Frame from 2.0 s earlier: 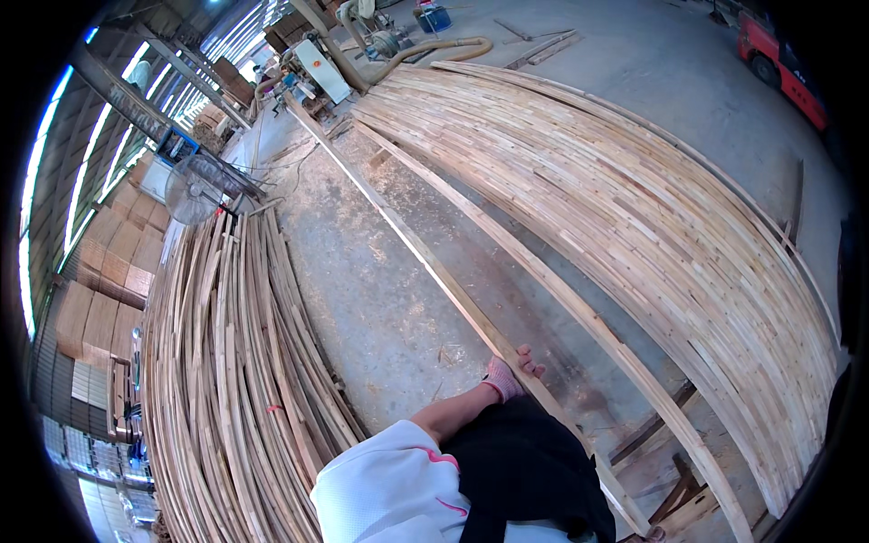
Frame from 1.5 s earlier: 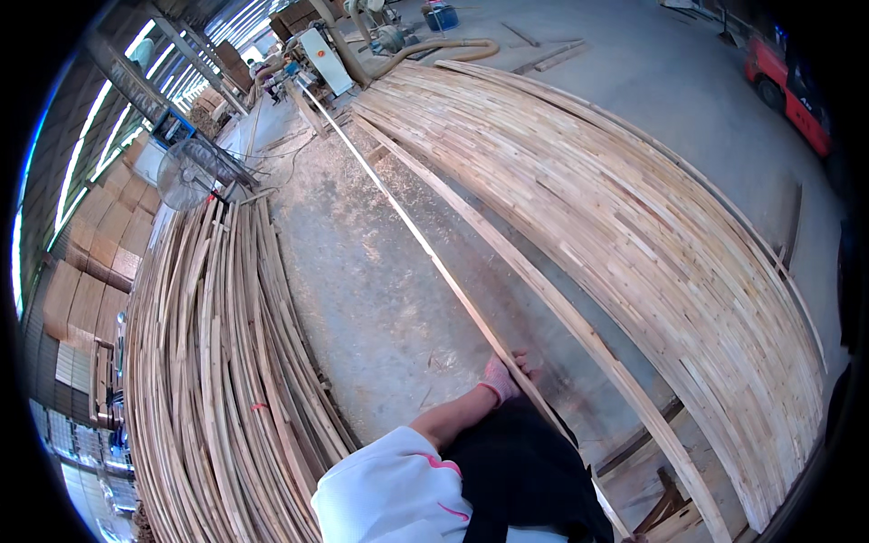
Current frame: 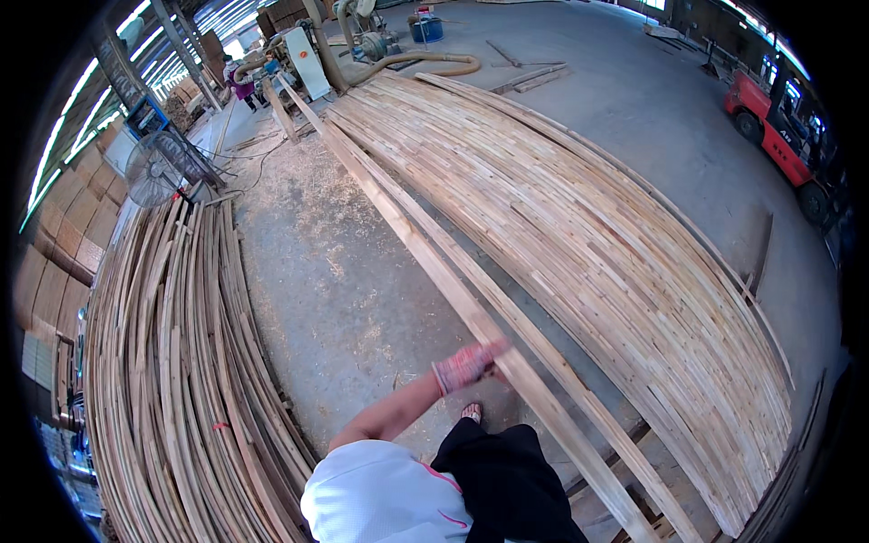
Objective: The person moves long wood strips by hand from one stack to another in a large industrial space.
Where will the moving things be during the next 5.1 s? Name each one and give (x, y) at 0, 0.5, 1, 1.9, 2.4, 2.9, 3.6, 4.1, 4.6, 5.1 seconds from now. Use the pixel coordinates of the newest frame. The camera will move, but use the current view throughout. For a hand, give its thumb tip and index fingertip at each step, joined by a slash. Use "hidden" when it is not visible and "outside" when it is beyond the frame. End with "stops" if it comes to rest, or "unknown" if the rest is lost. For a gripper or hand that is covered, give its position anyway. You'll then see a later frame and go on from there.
long pale wood strip: (441, 276) (421, 231) (449, 279) (420, 239) (337, 102) (337, 102) (337, 102) (337, 102) hidden hidden
long pale wood strip with reddish edge: (489, 289) (489, 289) (489, 289) (489, 289) (569, 369) (542, 351) (459, 308) (446, 303) (452, 341) (433, 327)
left hand: (505, 343)/(515, 355) (416, 218)/(430, 225) (502, 371)/(509, 373) (496, 369)/(499, 384) (459, 342)/(454, 351) (462, 384)/(459, 390) (460, 352)/(475, 362) (486, 348)/(489, 351) (489, 374)/(498, 375) (486, 377)/(496, 381)
right hand: outside (639, 457)/(632, 468) (530, 369)/(538, 370) (528, 380)/(528, 376) (599, 432)/(602, 435) (608, 444)/(607, 445) (589, 524)/(597, 518) outside outside (608, 540)/(617, 533)

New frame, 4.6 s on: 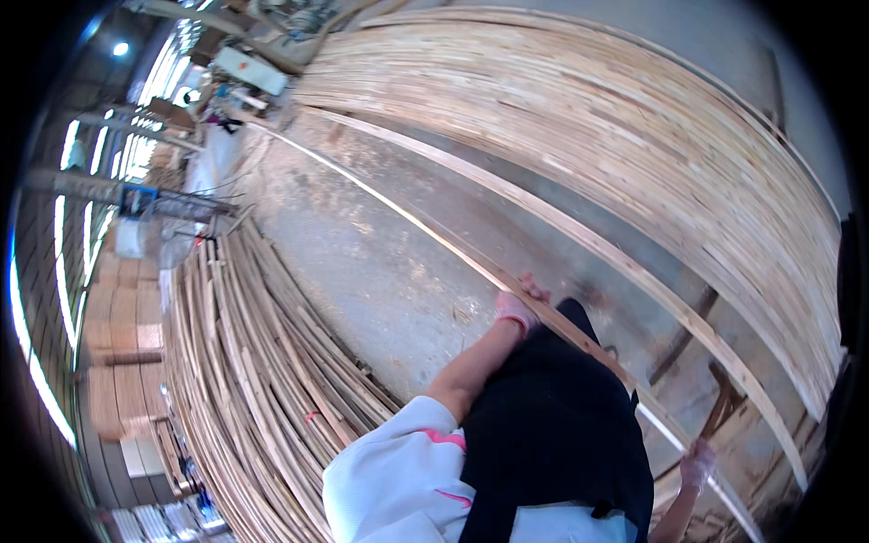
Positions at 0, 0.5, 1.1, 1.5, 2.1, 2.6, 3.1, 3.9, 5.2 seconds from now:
long pale wood strip with reddish edge: (468, 257) (433, 244) (466, 247) (511, 289) (518, 284) (482, 257) (483, 271) (439, 215) (444, 227)
left hand: (518, 277)/(526, 275) (513, 281)/(524, 282) (510, 255)/(512, 254) (511, 277)/(515, 268) (482, 246)/(505, 248) (506, 274)/(533, 282) (522, 278)/(543, 286) (534, 282)/(552, 285) (508, 264)/(532, 260)
right hand: (694, 452)/(696, 444) (693, 433)/(700, 424) (713, 423)/(729, 400) (707, 431)/(719, 415) (657, 398)/(662, 386) (655, 415)/(652, 409) (671, 377)/(669, 365) (565, 305)/(579, 307) (630, 397)/(643, 384)

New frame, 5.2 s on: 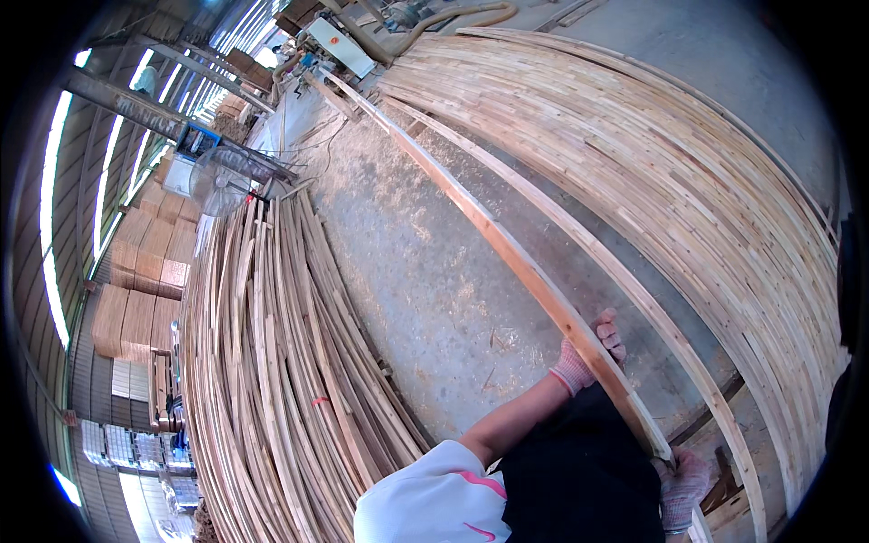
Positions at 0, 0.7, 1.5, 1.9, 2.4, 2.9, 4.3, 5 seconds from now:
long pale wood strip with reddish edge: (509, 252) (505, 252) (545, 302) (586, 357) (594, 364) (574, 322) (507, 244) (505, 236)
left hand: (583, 311)/(608, 314) (597, 350)/(625, 365) (536, 293)/(553, 298) (532, 292)/(538, 293) (519, 272)/(531, 273) (535, 291)/(540, 287) (555, 301)/(576, 307) (569, 305)/(579, 309)
right hand: (656, 467)/(671, 457) (651, 445)/(663, 441) (656, 478)/(668, 473) (657, 477)/(671, 477) (659, 466)/(668, 469) (685, 457)/(679, 457) (660, 478)/(661, 471) (680, 484)/(683, 481)

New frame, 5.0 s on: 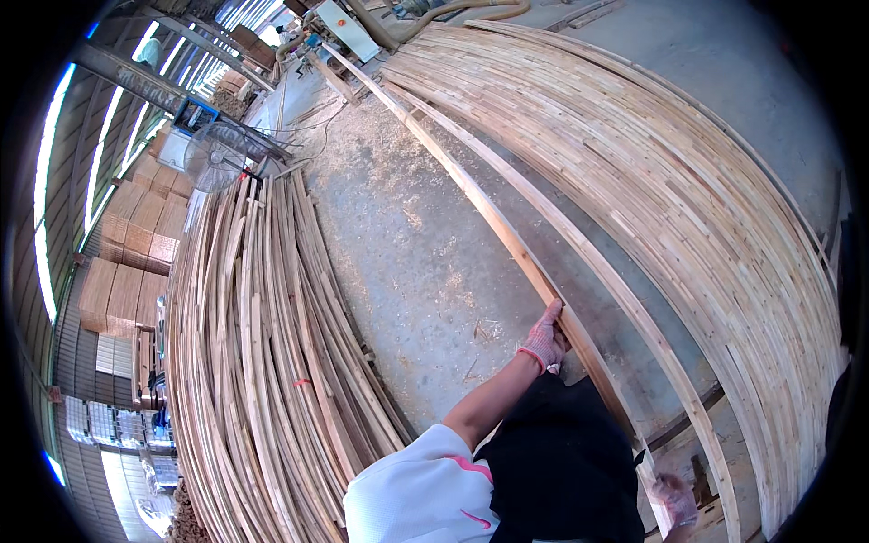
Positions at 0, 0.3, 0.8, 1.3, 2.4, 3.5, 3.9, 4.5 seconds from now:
long pale wood strip with reddish edge: (500, 228) (512, 233) (535, 268) (534, 267) (506, 232) (615, 286) (652, 346) (557, 230)
left hand: (558, 301)/(568, 306) (572, 304)/(578, 306) (569, 311)/(572, 313) (567, 311)/(569, 308) (568, 310)/(574, 313) (599, 276)/(604, 280) (585, 266)/(593, 267) (600, 290)/(604, 292)
right hand: (657, 488)/(659, 485) (661, 519)/(677, 508) (656, 523)/(675, 510) (659, 521)/(678, 509) (670, 503)/(685, 499) (716, 477)/(717, 471) (703, 477)/(704, 476) (703, 476)/(710, 473)

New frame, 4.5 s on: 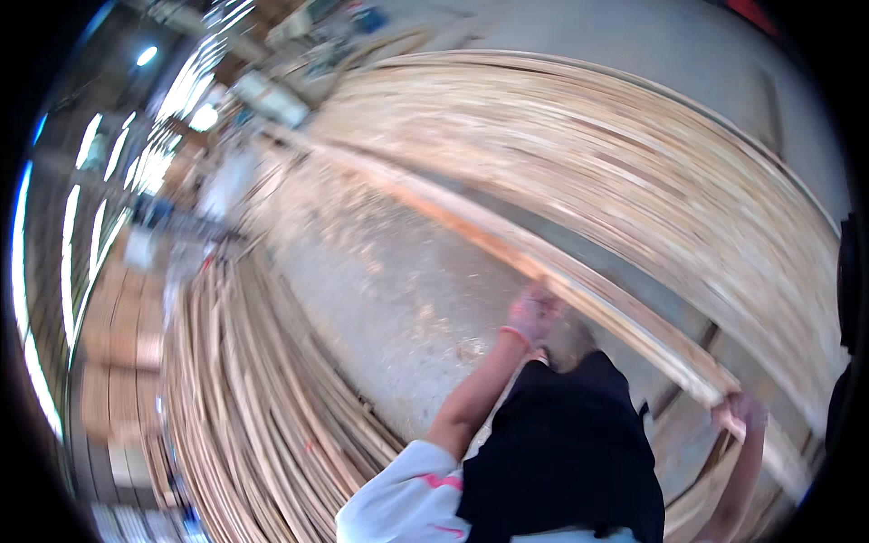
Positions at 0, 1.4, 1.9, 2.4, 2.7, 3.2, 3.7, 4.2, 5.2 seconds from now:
long pale wood strip with reddish edge: (489, 240) (408, 246) (440, 278) (453, 276) (457, 269) (465, 280) (428, 262) (421, 229) (387, 210)
left hand: (542, 279)/(548, 280) (553, 329)/(560, 335) (539, 319)/(544, 319) (545, 315)/(548, 322) (542, 313)/(548, 312) (563, 324)/(564, 318) (567, 329)/(573, 333) (551, 287)/(563, 291) (559, 324)/(567, 324)
right hand: (720, 410)/(727, 405) (691, 420)/(694, 430) (718, 452)/(723, 465) (721, 440)/(727, 451) (726, 421)/(735, 429) (732, 408)/(742, 414) (731, 392)/(741, 399) (763, 399)/(773, 411) (563, 324)/(575, 311)

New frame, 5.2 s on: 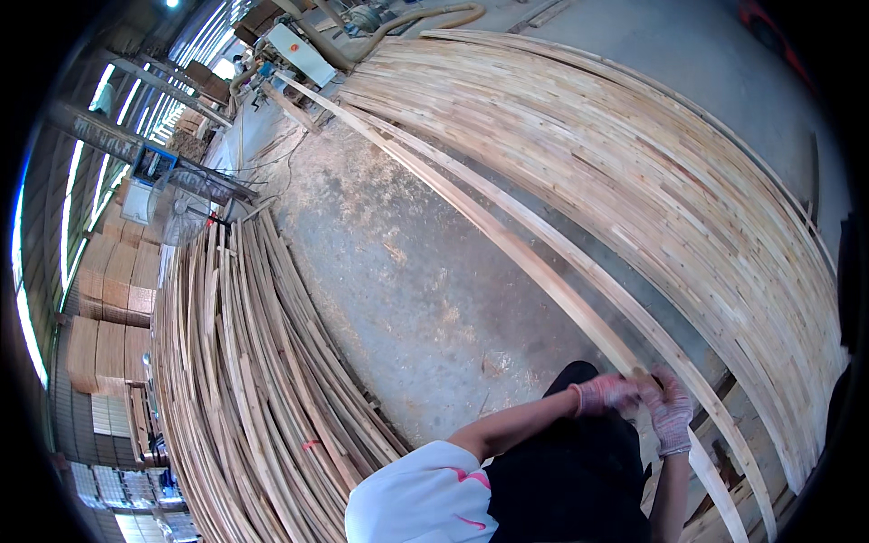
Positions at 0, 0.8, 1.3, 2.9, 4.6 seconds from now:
long pale wood strip with reddish edge: (509, 244) (486, 232) (477, 219) (416, 63) hidden
long pale wood strip: (557, 244) (557, 244) (557, 244) (588, 310) (617, 409)
left hand: (635, 384)/(639, 383) (608, 386)/(615, 390) (536, 286)/(546, 294) (567, 346)/(575, 349) (591, 353)/(605, 357)
right hand: (645, 390)/(655, 375) (629, 391)/(643, 371) (650, 424)/(658, 413) (700, 448)/(701, 447) (717, 524)/(728, 515)

